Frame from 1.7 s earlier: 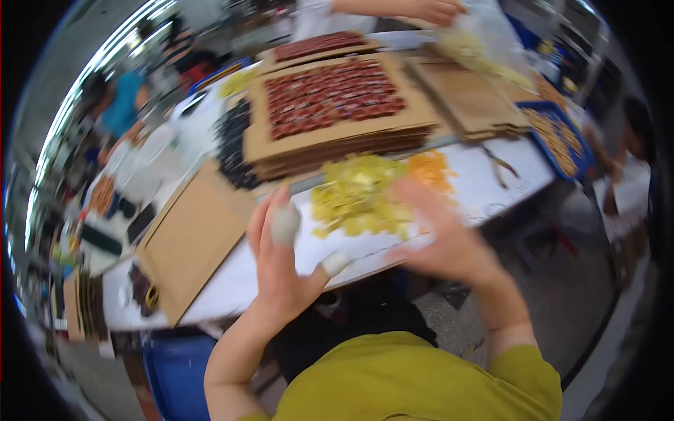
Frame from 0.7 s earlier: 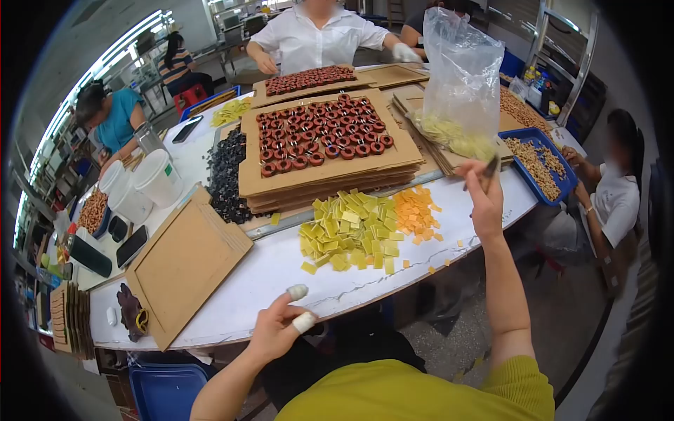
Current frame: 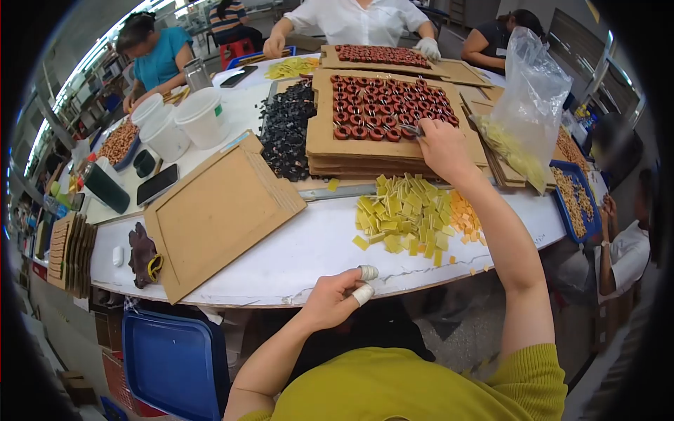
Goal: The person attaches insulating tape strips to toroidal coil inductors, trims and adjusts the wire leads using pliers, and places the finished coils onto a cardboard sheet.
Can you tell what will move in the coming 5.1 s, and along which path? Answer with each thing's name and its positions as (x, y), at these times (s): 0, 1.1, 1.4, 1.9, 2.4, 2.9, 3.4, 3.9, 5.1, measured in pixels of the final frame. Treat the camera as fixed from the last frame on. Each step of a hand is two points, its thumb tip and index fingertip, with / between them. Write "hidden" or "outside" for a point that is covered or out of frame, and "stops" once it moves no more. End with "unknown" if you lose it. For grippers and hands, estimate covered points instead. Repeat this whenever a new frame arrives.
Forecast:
needle-nose pliers: (417, 131) (479, 275) (475, 283) (446, 289) (447, 304) (453, 317) (456, 312) (450, 331) (456, 318)
copper toroidal coil: hidden (432, 279) (427, 287) (407, 290) (407, 311) (414, 317) (413, 319) (403, 323) (403, 321)
small yellow insulating plate: hidden (358, 246) (355, 260) (381, 290) (377, 304) (383, 317) (388, 322) (385, 320) (379, 324)
left hand: (368, 291)/(371, 273) (351, 256)/(356, 245) (348, 262)/(354, 250) (372, 304)/(372, 269) (374, 325)/(367, 289) (389, 334)/(385, 308) (374, 331)/(390, 317) (387, 329)/(389, 309) (375, 352)/(375, 320)
right hand: (421, 138)/(425, 129) (425, 299)/(431, 264) (419, 307)/(428, 272) (398, 304)/(405, 278) (399, 322)/(406, 298) (408, 325)/(416, 307) (421, 324)/(419, 304) (405, 324)/(413, 309) (409, 321)/(416, 300)

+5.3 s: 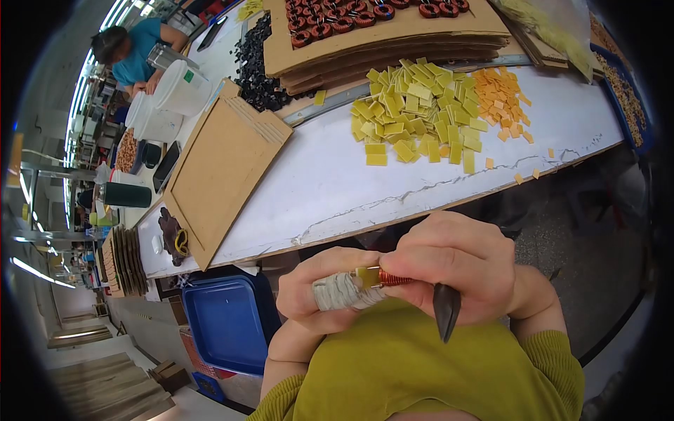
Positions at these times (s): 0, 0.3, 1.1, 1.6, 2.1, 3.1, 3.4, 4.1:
needle-nose pliers: (447, 305) (452, 303) (441, 279) (443, 217) (438, 222) (416, 238) (424, 237) (405, 258)
copper toroidal coil: (393, 277) (398, 276) (398, 258) (403, 244) (405, 258) (399, 255) (386, 259) (370, 274)
small yellow insulating plate: (366, 277) (373, 276) (376, 257) (383, 258) (388, 269) (385, 257) (369, 261) (381, 269)
left hand: (363, 316)/(360, 268) (366, 311)/(360, 269) (384, 277)/(373, 252) (386, 263)/(380, 229) (392, 278)/(389, 239) (385, 275)/(394, 228) (389, 283)/(382, 230) (401, 295)/(389, 230)
right hand: (399, 282)/(392, 259) (412, 278)/(397, 259) (397, 261)/(398, 242) (399, 252)/(391, 227) (404, 257)/(391, 239) (396, 258)/(387, 251) (402, 261)/(396, 259) (424, 247)/(408, 224)

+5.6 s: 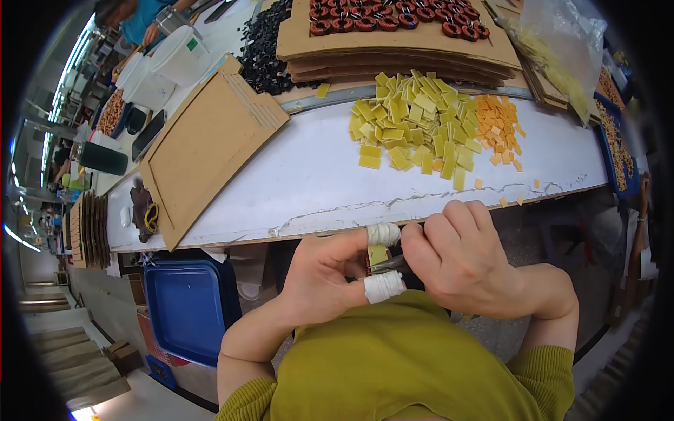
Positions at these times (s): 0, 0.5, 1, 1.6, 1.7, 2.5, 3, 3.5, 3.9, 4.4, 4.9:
needle-nose pliers: (396, 264) (405, 238) (477, 173) (457, 280) (429, 283) (401, 197) (357, 207) (511, 181) (499, 148) (376, 215) (355, 218)
copper toroidal coil: hidden hidden (386, 241) (407, 243) (406, 242) (377, 213) (340, 222) (363, 206) stops
small yellow insulating plate: (378, 258) (365, 243) (372, 244) (394, 251) (394, 249) (365, 219) (359, 216) (353, 214) (352, 211) (355, 208) (355, 206)
left hand: (393, 285)/(398, 230) (389, 266)/(386, 220) (390, 265)/(386, 208) (402, 273)/(407, 219) (401, 271)/(404, 218) (388, 236)/(380, 195) (363, 224)/(354, 208) (360, 221)/(355, 198) (354, 220)/(348, 186) (351, 219)/(342, 180) (351, 220)/(339, 181)
right hand: (422, 256)/(420, 235) (425, 234)/(422, 214) (482, 183)/(487, 180) (441, 248)/(435, 243) (426, 250)/(421, 238) (396, 218)/(398, 198) (383, 218)/(379, 205) (488, 205)/(510, 174) (490, 141)/(489, 135) (392, 210)/(381, 196) (372, 206)/(358, 197)

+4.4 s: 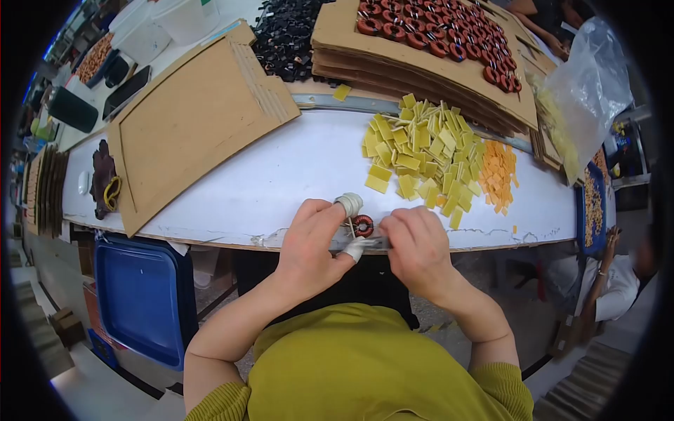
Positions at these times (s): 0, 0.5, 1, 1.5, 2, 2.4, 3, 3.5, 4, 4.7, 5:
needle-nose pliers: (377, 242) (357, 244) (405, 237) (384, 235) (383, 235) (407, 239) (444, 246) (514, 210) (500, 66) (497, 218) (499, 251)
copper toroidal coil: (361, 226) (356, 225) (366, 227) (368, 225) (369, 227) (254, 215) (137, 200) stops
copper toroidal coil: (491, 75) (491, 75) (491, 75) (491, 75) (491, 75) (491, 75) (491, 75) (491, 75) (485, 119) (462, 210) (457, 238)
small yellow insulating plate: (352, 228) (350, 227) hidden hidden hidden hidden hidden (135, 202) stops
dark brown cloth with yellow loop: (104, 179) (104, 179) (104, 179) (104, 179) (104, 179) (104, 179) (104, 179) (102, 170) (94, 168) (94, 177) (94, 177)
left hand: (348, 241)/(353, 201) (349, 242)/(350, 203) (357, 242)/(361, 227) (357, 244)/(364, 229) (365, 246)/(370, 239) (222, 225)/(222, 209) (133, 212)/(131, 200) (105, 201)/(101, 182) (87, 205)/(88, 184) (364, 191)/(383, 182) (363, 200)/(386, 186)
right hand: (392, 239)/(388, 225) (376, 234)/(366, 223) (397, 249)/(412, 239) (387, 248)/(408, 245) (402, 251)/(416, 246) (398, 245)/(410, 240) (427, 238)/(431, 241) (491, 193)/(507, 170) (495, 78)/(503, 66) (483, 210)/(468, 193) (456, 257)/(470, 217)

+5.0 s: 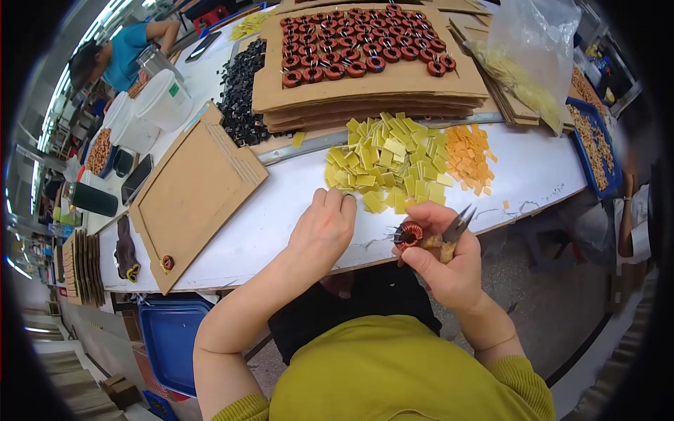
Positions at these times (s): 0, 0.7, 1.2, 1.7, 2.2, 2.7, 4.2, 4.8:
needle-nose pliers: (451, 236) (429, 269) (433, 285) (449, 297) (446, 315) (433, 319) (419, 315) (415, 348)
copper toroidal coil: (409, 235) (385, 272) (382, 287) (393, 280) (389, 297) (380, 295) (365, 298) (358, 310)
small yellow insulating plate: hidden (353, 277) (351, 287) (363, 301) (361, 297) (361, 297) (339, 302) (336, 311)
left hand: (332, 224)/(347, 207) (341, 294)/(341, 253) (343, 308)/(344, 263) (346, 305)/(368, 275) (341, 295)/(371, 279) (345, 291)/(369, 280) (363, 319)/(338, 276) (363, 325)/(339, 291)
right hand: (405, 253)/(409, 213) (377, 287)/(380, 260) (373, 309)/(381, 268) (387, 304)/(391, 288) (386, 305)/(383, 284) (386, 300)/(379, 286) (385, 304)/(372, 287) (379, 309)/(375, 296)

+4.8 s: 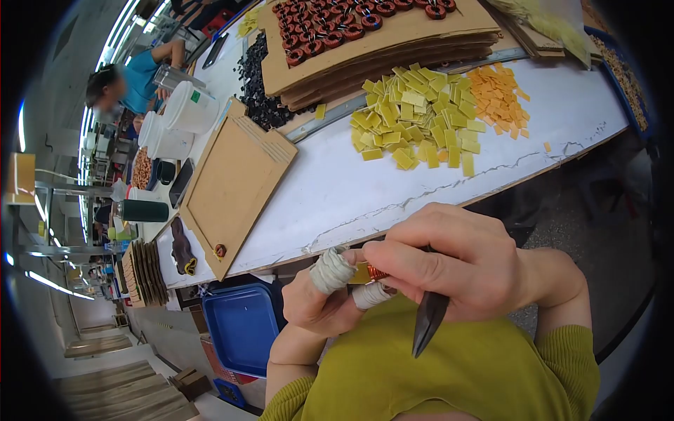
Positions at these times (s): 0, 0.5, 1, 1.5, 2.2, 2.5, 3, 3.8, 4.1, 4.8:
needle-nose pliers: (431, 313) (434, 298) (427, 263) (429, 254) (428, 264) (424, 250) (438, 196) (419, 248) (407, 240) (420, 243)
copper toroidal coil: (377, 270) (382, 267) (386, 254) (388, 251) (385, 260) (380, 249) (382, 256) (385, 265) (388, 253) (377, 254)
small yellow insulating plate: (360, 274) (365, 274) (367, 266) (370, 260) (366, 265) hidden hidden hidden (379, 260) (366, 256)
left hand: (391, 288)/(354, 252) (389, 283)/(360, 252) (390, 279)/(359, 251) (386, 275)/(360, 253) (386, 280)/(359, 257) (377, 269)/(358, 250) (366, 255)/(359, 236) (369, 289)/(368, 274) (394, 279)/(385, 231) (387, 284)/(372, 222)
right hand: (397, 269)/(375, 253) (392, 274)/(373, 250) (399, 268)/(375, 237) (387, 263)/(377, 238) (377, 276)/(373, 242) (375, 266)/(366, 232) (407, 223)/(405, 198) (398, 262)/(392, 246) (387, 258)/(389, 248) (431, 238)/(410, 228)

